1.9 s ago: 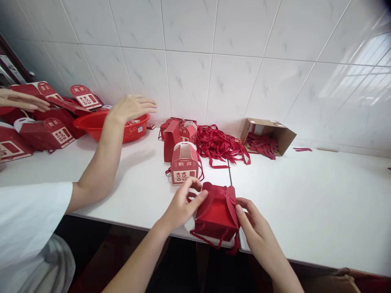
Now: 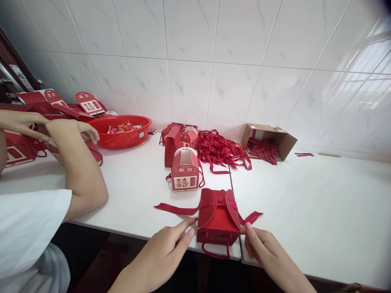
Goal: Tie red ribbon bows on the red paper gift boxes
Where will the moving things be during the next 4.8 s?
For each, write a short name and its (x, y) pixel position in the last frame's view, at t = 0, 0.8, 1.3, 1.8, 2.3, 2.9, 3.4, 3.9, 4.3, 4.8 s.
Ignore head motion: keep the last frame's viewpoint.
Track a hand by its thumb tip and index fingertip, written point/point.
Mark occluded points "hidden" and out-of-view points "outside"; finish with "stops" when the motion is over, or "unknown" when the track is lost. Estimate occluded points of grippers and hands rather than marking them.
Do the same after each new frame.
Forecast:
red paper gift box: (218, 217) (216, 229) (216, 229) (216, 229) (225, 232) (222, 228) (221, 228) (220, 215) (220, 216) (218, 218)
red satin ribbon: (229, 205) (240, 200) (246, 181) (251, 173) (248, 184) (235, 167) (224, 201) (222, 203) (220, 202) (221, 206)
left hand: (190, 236)/(194, 230) (166, 182)/(166, 176) (191, 132)/(192, 138) (209, 120)/(212, 125) (220, 119)/(225, 123) (235, 170)/(237, 152) (218, 161)/(227, 149) (166, 206)/(168, 206) (208, 203)/(201, 213) (202, 204)/(197, 212)
right hand: (247, 226)/(246, 248) (284, 196)/(286, 196) (276, 143)/(267, 154) (285, 127)/(266, 139) (275, 127)/(261, 130) (244, 164)/(230, 163) (249, 179)/(235, 173) (281, 206)/(279, 200) (237, 202)/(230, 189) (250, 207)/(251, 208)

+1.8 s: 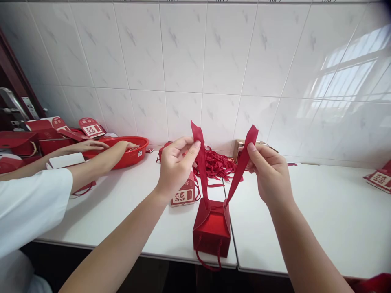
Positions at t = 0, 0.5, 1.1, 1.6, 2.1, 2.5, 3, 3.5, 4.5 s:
red paper gift box: (212, 229) (218, 227) (216, 228) (216, 227) (218, 226) (217, 224) (215, 226) (214, 231) (216, 236)
red satin ribbon: (236, 181) (235, 190) (224, 177) (218, 205) (218, 211) (215, 209) (216, 212) (213, 213) (219, 215)
left hand: (201, 143)/(203, 146) (208, 143)/(211, 145) (222, 178)/(223, 165) (210, 172)/(216, 163) (167, 219)/(169, 219) (205, 210)/(200, 221) (200, 212)/(196, 222) (203, 215)/(199, 233) (212, 218)/(224, 218)
right hand: (250, 146)/(241, 154) (245, 146)/(238, 147) (227, 172)/(218, 172) (234, 184)/(223, 180) (269, 211)/(269, 206) (230, 209)/(225, 198) (240, 211)/(242, 213) (236, 209)/(239, 220) (222, 224)/(222, 226)

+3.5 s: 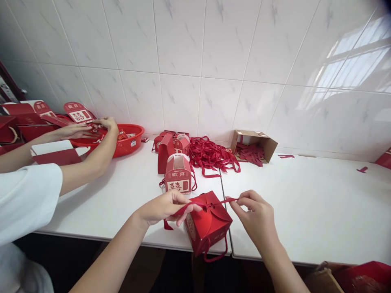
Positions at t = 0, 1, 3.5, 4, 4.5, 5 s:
red paper gift box: (208, 222) (209, 229) (317, 167) stops
red satin ribbon: (208, 205) (214, 208) (320, 157) stops
left hand: (197, 207)/(192, 225) (207, 210)/(219, 210) (109, 130)/(119, 125) unknown
right hand: (232, 201)/(234, 212) (217, 216)/(217, 219) (248, 214)/(261, 201) (248, 214)/(260, 202) (249, 214)/(260, 202) (253, 215)/(260, 203)

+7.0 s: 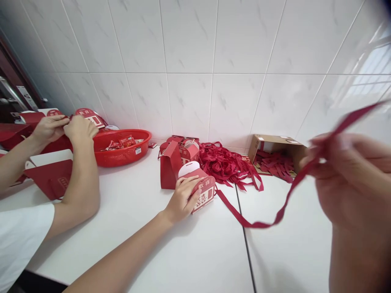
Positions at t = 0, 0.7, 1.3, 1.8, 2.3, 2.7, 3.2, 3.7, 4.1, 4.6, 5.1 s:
red paper gift box: (199, 189) (196, 189) (198, 191) (198, 191) (200, 192) (200, 195) (201, 197) (217, 215) stops
red satin ribbon: (278, 218) (227, 222) (228, 223) (228, 223) (227, 221) (232, 218) (235, 210) (241, 222) (240, 223) (239, 223) (237, 221)
left hand: (198, 191)/(204, 182) (199, 191)/(207, 186) (201, 194)/(210, 188) (202, 196)/(211, 191) (203, 199)/(212, 193) (204, 199)/(212, 192) (207, 203)/(215, 196) (221, 232)/(232, 225) stops
right hand: (327, 140)/(313, 138) (212, 190)/(227, 196) (211, 194)/(230, 198) (209, 192)/(218, 198) (209, 190)/(206, 192) (218, 182)/(215, 182) (266, 168)/(260, 159) (216, 183)/(216, 174) (214, 185)/(214, 179) (216, 182)/(214, 179) (218, 184)/(221, 182)

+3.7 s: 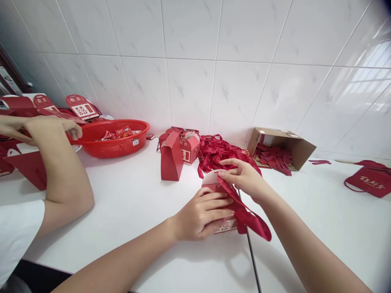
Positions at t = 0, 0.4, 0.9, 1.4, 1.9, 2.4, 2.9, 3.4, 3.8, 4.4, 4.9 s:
right hand: (219, 173)/(219, 165) (218, 176)/(217, 169) (219, 172)/(217, 170) (222, 174)/(225, 172) (222, 176)/(225, 171) (221, 175)/(227, 171) (221, 171)/(220, 172) (222, 167)/(222, 168) stops

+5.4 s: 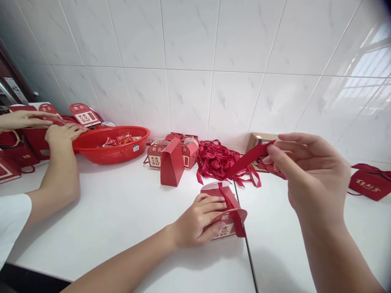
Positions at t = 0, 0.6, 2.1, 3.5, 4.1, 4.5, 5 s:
red paper gift box: (222, 212) (229, 221) (229, 221) (229, 221) (228, 219) (227, 220) (226, 223)
red satin ribbon: (232, 191) (248, 184) (235, 199) (240, 212) (238, 212) (238, 212) (233, 207)
left hand: (223, 224)/(232, 215) (226, 177)/(235, 177) (223, 160)/(221, 168) (234, 149)/(238, 153) (202, 204)/(223, 192) (202, 200)/(212, 209) (204, 200)/(208, 200)
right hand: (271, 150)/(278, 141) (291, 144)/(292, 138) (232, 197)/(248, 201) (267, 143)/(251, 148) (264, 145)/(259, 150) (282, 140)/(277, 149) (334, 140)/(315, 142)

